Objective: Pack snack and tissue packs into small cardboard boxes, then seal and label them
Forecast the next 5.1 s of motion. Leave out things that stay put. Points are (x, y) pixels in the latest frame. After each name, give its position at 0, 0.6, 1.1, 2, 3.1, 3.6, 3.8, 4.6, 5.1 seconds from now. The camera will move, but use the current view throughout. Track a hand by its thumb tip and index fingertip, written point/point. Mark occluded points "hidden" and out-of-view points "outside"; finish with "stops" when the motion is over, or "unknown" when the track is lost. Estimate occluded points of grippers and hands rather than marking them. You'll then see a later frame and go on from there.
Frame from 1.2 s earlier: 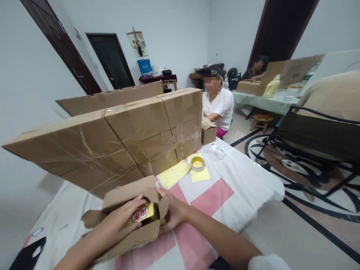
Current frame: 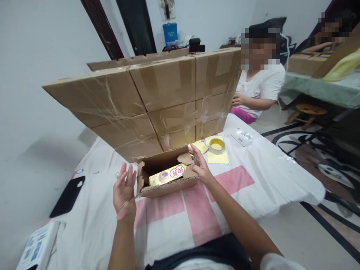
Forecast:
small taped cardboard box: (166, 173) (168, 173) (167, 173) (160, 166) stops
white tape dispenser: (243, 137) (243, 137) (243, 139) (216, 154) (211, 171) (210, 170) (211, 170) (212, 169) (246, 131)
left hand: (124, 215)/(129, 170) (157, 183)/(162, 170) (177, 183)/(176, 167) (183, 169)/(186, 165) (209, 170)/(204, 176) (206, 176)/(201, 179) (206, 176)/(201, 179) (198, 179)/(196, 182) (198, 177)/(197, 180)
right hand: (189, 166)/(188, 146) (194, 160)/(189, 164) (235, 142)/(248, 136) (224, 161)/(220, 148) (221, 177)/(211, 165) (220, 175)/(211, 164) (220, 174)/(210, 164) (221, 173)/(212, 163) (243, 137)/(250, 131)

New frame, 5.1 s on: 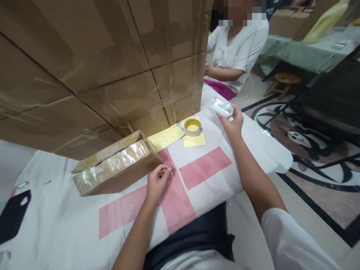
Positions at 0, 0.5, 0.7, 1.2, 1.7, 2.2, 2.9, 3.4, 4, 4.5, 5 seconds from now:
small taped cardboard box: (115, 166) (115, 166) (115, 166) (115, 166) (120, 168) (120, 166) (119, 166) (126, 169) (136, 161) (138, 160) (141, 159)
white tape dispenser: (222, 107) (222, 112) (220, 116) stops
left hand: (170, 168)/(171, 170) (169, 167)/(168, 168) (159, 169)/(159, 168) (133, 189)/(130, 177) (116, 180)/(109, 163) (122, 176)/(118, 161) (118, 180)/(120, 167) (110, 188)/(111, 176) (18, 214)/(4, 216) (22, 205)/(2, 214) (37, 198)/(32, 200)
right hand: (218, 115)/(226, 107) (217, 118)/(228, 110) (188, 144)/(189, 136) (139, 184)/(137, 192) (111, 153)/(115, 156) (113, 154)/(120, 154) (130, 151)/(134, 136) (150, 186)/(152, 137) (153, 176)/(159, 136) (154, 176)/(159, 136) (156, 175)/(161, 136)

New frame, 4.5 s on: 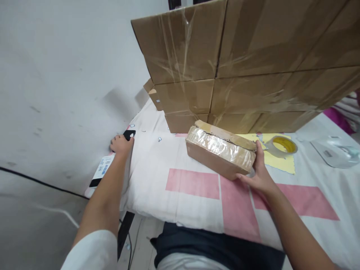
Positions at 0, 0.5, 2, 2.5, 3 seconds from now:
small taped cardboard box: (220, 151) (222, 151) (227, 162) (238, 176) (248, 177)
left hand: (132, 138)/(123, 138) (138, 138)/(135, 138) (142, 133)/(143, 130) (194, 152)/(194, 151) (150, 135)/(147, 134)
right hand: (233, 173)/(257, 140) (233, 173)/(258, 141) (255, 196)/(275, 155) (267, 212)/(297, 177) (264, 203)/(288, 175)

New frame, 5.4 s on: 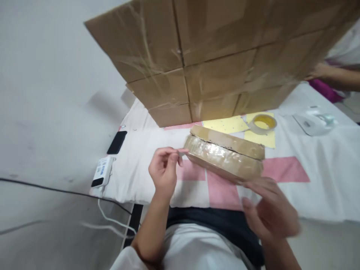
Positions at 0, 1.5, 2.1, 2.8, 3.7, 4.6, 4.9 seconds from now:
small taped cardboard box: (224, 155) (223, 154) (218, 153) (226, 159) (218, 164) outside outside
small white label sticker: (179, 153) (245, 176) (238, 175) hidden hidden hidden hidden
left hand: (176, 150)/(176, 152) (192, 146)/(178, 130) (193, 140)/(181, 127) (227, 178)/(232, 172) (218, 181)/(217, 172) outside outside
right hand: (241, 192)/(246, 180) (250, 185)/(240, 177) (236, 175)/(242, 155) (226, 181)/(232, 165) (225, 181)/(229, 166) outside outside

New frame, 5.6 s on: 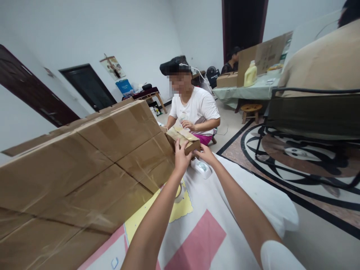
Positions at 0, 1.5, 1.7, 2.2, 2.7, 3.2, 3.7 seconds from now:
small taped cardboard box: (183, 140) (164, 136) hidden hidden hidden hidden hidden
red snack bag: hidden hidden outside outside outside (8, 245) hidden
left hand: (190, 151)/(188, 141) outside outside outside outside outside outside

